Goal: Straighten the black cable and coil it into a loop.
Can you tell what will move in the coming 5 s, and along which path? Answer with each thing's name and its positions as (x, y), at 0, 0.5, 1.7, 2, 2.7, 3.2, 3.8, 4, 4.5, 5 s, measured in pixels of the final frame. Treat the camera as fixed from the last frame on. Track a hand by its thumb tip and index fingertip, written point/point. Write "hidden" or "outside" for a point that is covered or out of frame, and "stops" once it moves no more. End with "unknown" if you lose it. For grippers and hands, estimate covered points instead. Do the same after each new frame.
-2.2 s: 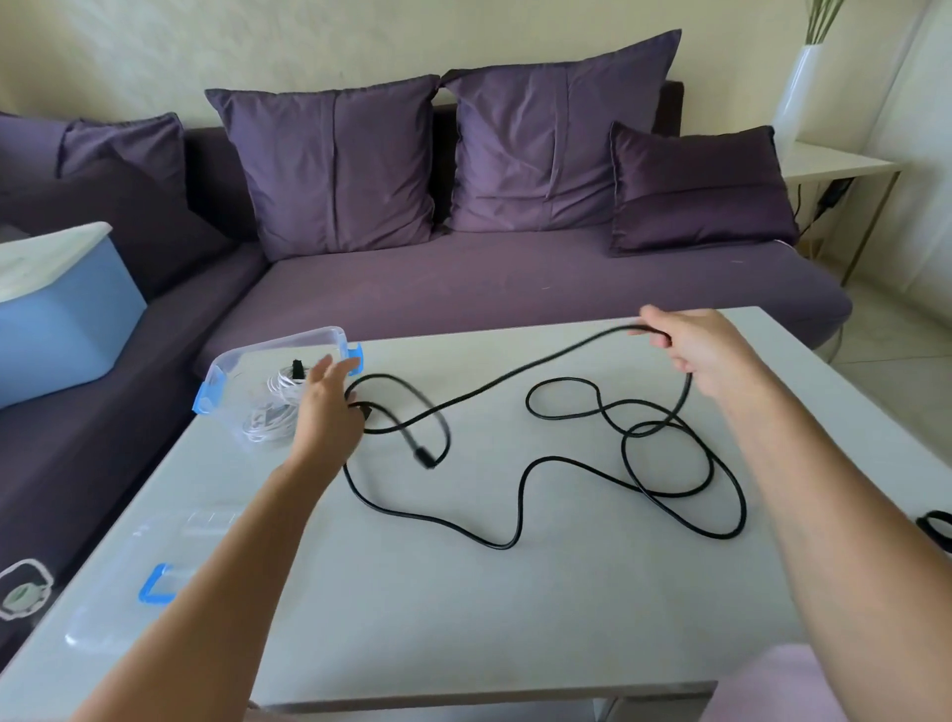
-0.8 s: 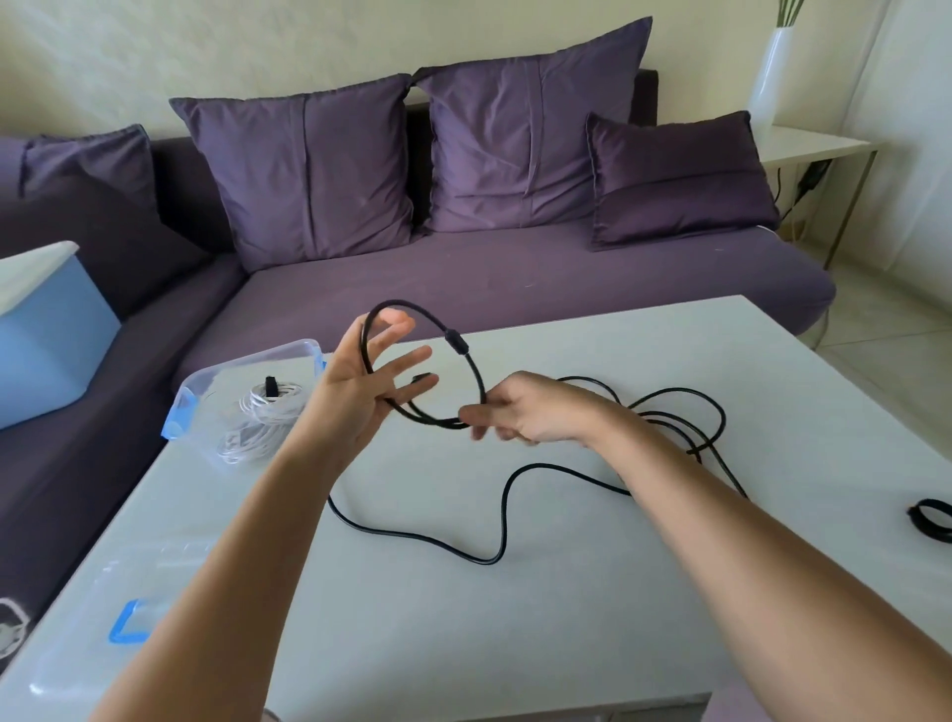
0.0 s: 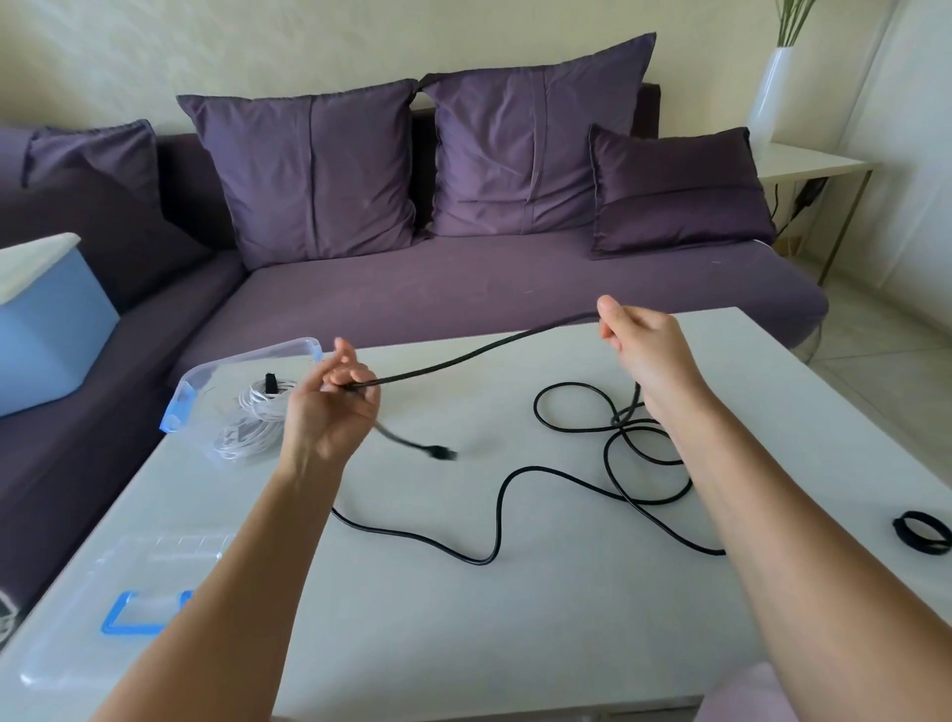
black USB cable: (607, 447) (605, 449) (575, 462) (572, 463) (607, 449) (608, 449) (611, 438) (607, 442) (608, 439) (600, 441)
left hand: (357, 357)/(350, 347) (365, 445)/(373, 416) (443, 446)/(409, 498) (400, 408)/(404, 404) (365, 379)/(397, 374) (426, 414)/(441, 371) (492, 431)/(530, 469) (482, 447)/(504, 438) (403, 400)/(416, 370) (384, 405)/(407, 393)
right hand: (601, 302)/(605, 339) (659, 343)/(636, 354) (506, 411)/(507, 400) (530, 383)/(509, 369) (448, 500)/(458, 503) (440, 527)/(452, 530) (606, 343)/(596, 334) (594, 358)/(593, 361) (496, 464)/(508, 472) (446, 515)/(456, 519)

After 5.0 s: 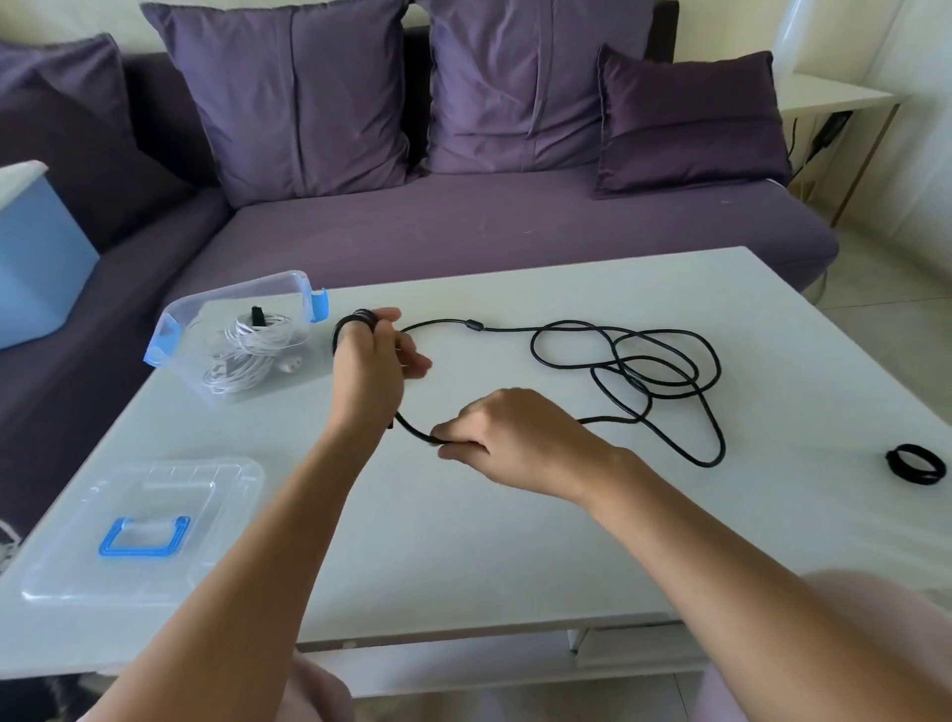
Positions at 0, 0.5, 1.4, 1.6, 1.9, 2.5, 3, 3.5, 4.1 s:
black USB cable: (598, 369) (541, 334) (531, 345) (533, 339) (526, 368) (501, 337) (465, 412) (490, 386) (474, 291)
left hand: (373, 332)/(397, 320) (473, 349)/(466, 404) (323, 302)/(347, 303) (382, 332)/(402, 338) (469, 403)/(455, 438) (375, 312)/(354, 308) (300, 311)/(302, 321) (423, 397)/(418, 425) (368, 285)/(344, 311)
right hand: (438, 441)/(448, 446) (564, 299)/(556, 291) (475, 426)/(479, 428) (467, 428)/(463, 423) (548, 360)/(541, 350) (548, 355)/(541, 349) (488, 417)/(484, 418) (532, 358)/(528, 353) (601, 301)/(592, 301)

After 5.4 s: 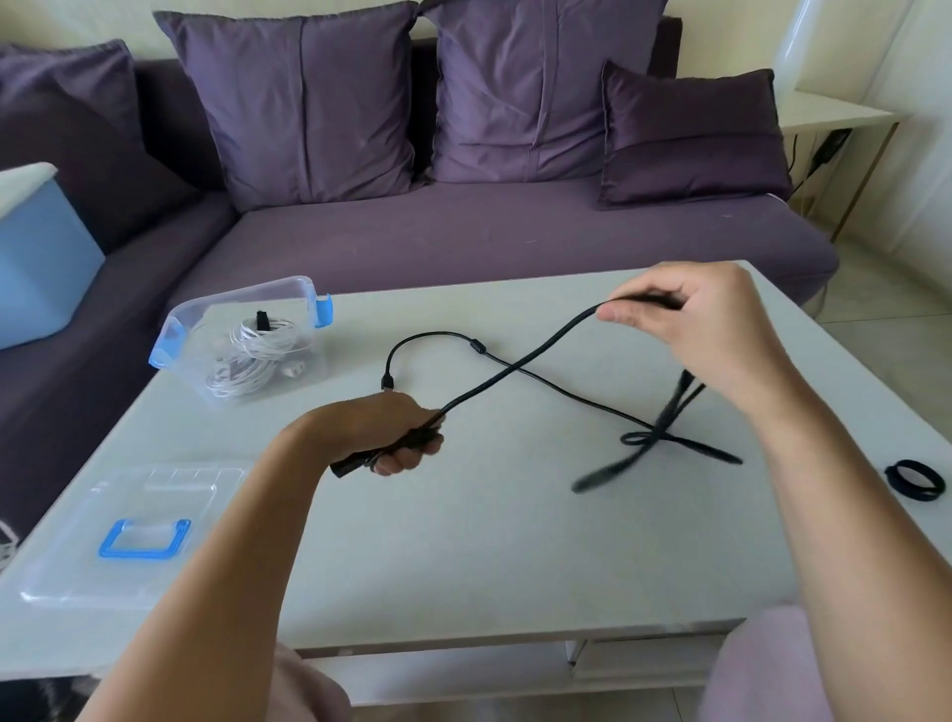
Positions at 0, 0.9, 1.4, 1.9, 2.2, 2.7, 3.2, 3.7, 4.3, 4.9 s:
black USB cable: (513, 368) (484, 354) (517, 386) (485, 359) (425, 354) (416, 359) (413, 420) (497, 420) (428, 387) (353, 354)
left hand: (443, 411)/(429, 446) (298, 328)/(281, 327) (390, 372)/(392, 369) (449, 363)/(412, 409) (397, 303)/(379, 329) (294, 310)/(312, 299) (347, 319)/(358, 333) (471, 416)/(456, 455) (412, 335)/(385, 373) (274, 318)/(295, 329)
right hand: (596, 311)/(603, 312) (562, 382)/(622, 388) (569, 378)/(627, 375) (641, 314)/(664, 326) (632, 317)/(639, 321) (528, 393)/(537, 408) (492, 447)/(500, 463) (557, 382)/(547, 362) (636, 344)/(602, 335) (521, 409)/(514, 410)

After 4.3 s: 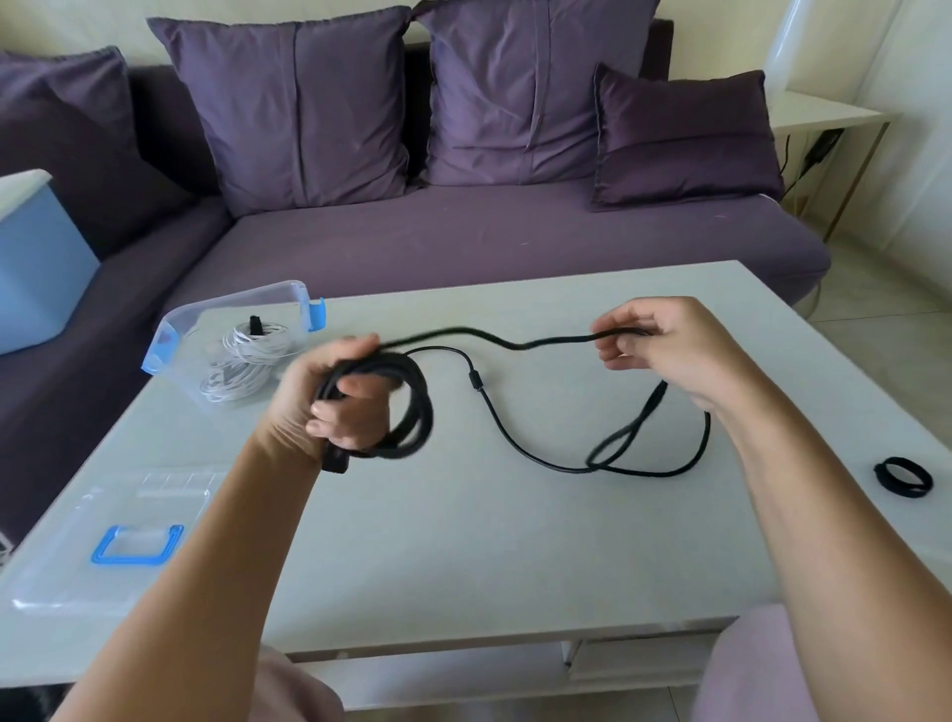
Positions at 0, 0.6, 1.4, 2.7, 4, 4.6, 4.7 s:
black USB cable: (416, 390) (343, 358) (454, 438) (332, 324) (320, 357) (311, 357) (369, 410)
left hand: (399, 338)/(372, 376) (264, 323)/(285, 334) (478, 409)/(450, 458) (378, 327)/(348, 366) (264, 327)/(274, 337) (362, 372)/(334, 410) (393, 417)/(359, 444)
right hand: (624, 345)/(591, 336) (510, 410)/(503, 411) (578, 338)/(574, 331) (523, 398)/(516, 389) (580, 346)/(577, 341) (577, 370)/(573, 363) (591, 344)/(592, 344)

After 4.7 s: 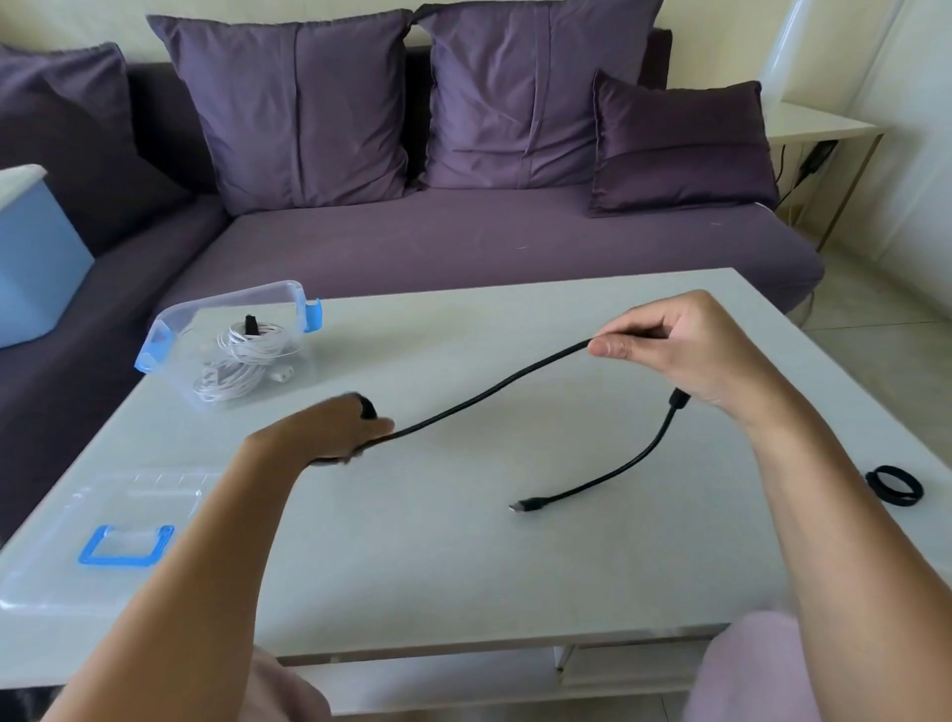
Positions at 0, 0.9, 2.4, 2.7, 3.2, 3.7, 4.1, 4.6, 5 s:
black USB cable: (364, 412) (360, 372) (425, 448) (401, 386) (375, 378) (428, 386) (453, 444) (466, 467) (546, 432)
left hand: (388, 420)/(354, 446) (353, 311)/(357, 333) (454, 382)/(440, 451) (406, 322)/(412, 355) (332, 305)/(364, 342) (475, 396)/(443, 427) (464, 353)/(466, 447) (481, 442)/(498, 476) (573, 379)/(566, 432)
right hand: (588, 349)/(589, 349) (597, 323)/(593, 323) (533, 373)/(521, 370) (531, 364)/(514, 360) (473, 440)/(468, 441) (454, 456)/(455, 462) (463, 409)/(469, 415) (462, 383)/(463, 395) (559, 343)/(560, 361)

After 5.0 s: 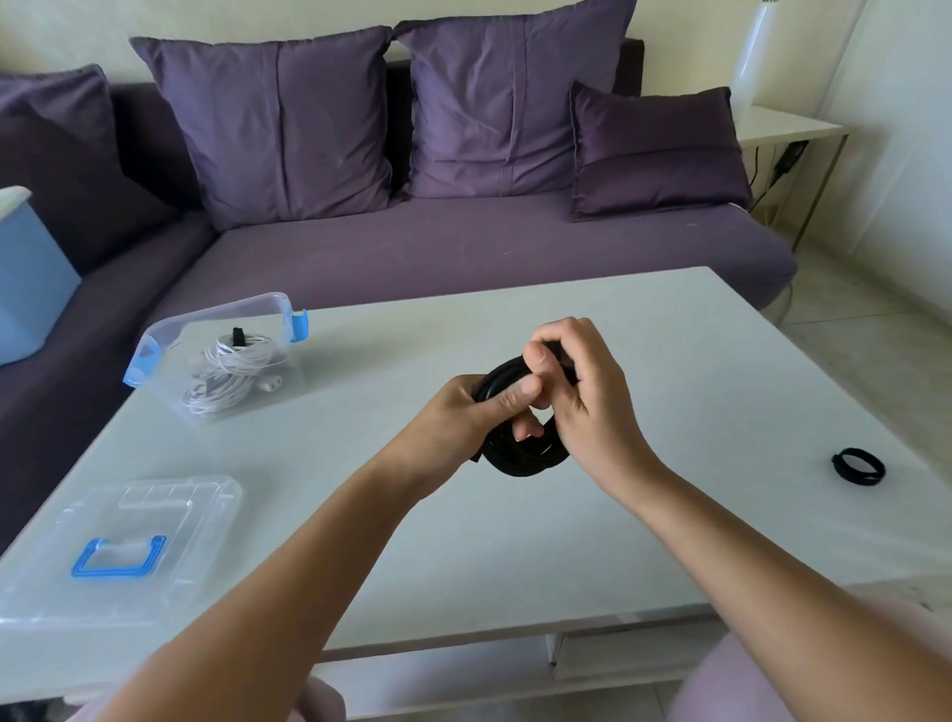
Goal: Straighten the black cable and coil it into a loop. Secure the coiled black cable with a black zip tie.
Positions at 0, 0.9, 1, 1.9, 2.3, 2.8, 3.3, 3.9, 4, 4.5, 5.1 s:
black USB cable: (521, 424) (649, 437) (635, 442) (511, 451) (467, 416) (469, 444) (479, 491) (480, 499) (480, 498) (499, 511) (504, 474)
black cable tie strap: (858, 466) (820, 456) (817, 455) (549, 399) (506, 418) (505, 449) (500, 455) (506, 438) (510, 434) (504, 468) (496, 413)
left hand: (544, 373)/(539, 424) (635, 383)/(650, 433) (626, 385)/(641, 437) (540, 434)/(507, 459) (481, 417)/(463, 436) (458, 386)/(470, 440) (487, 435)/(469, 463) (497, 438)/(496, 497) (504, 428)/(492, 495) (531, 482)/(503, 516) (531, 418)/(493, 473)
right hand: (531, 341)/(532, 357) (830, 461)/(861, 455) (824, 457)/(829, 463) (547, 408)/(532, 422) (517, 427)/(499, 435) (516, 449)/(493, 458) (504, 490)/(492, 492) (504, 458)/(497, 446) (507, 456)/(500, 440) (497, 444)/(498, 392) (497, 492)/(520, 432)

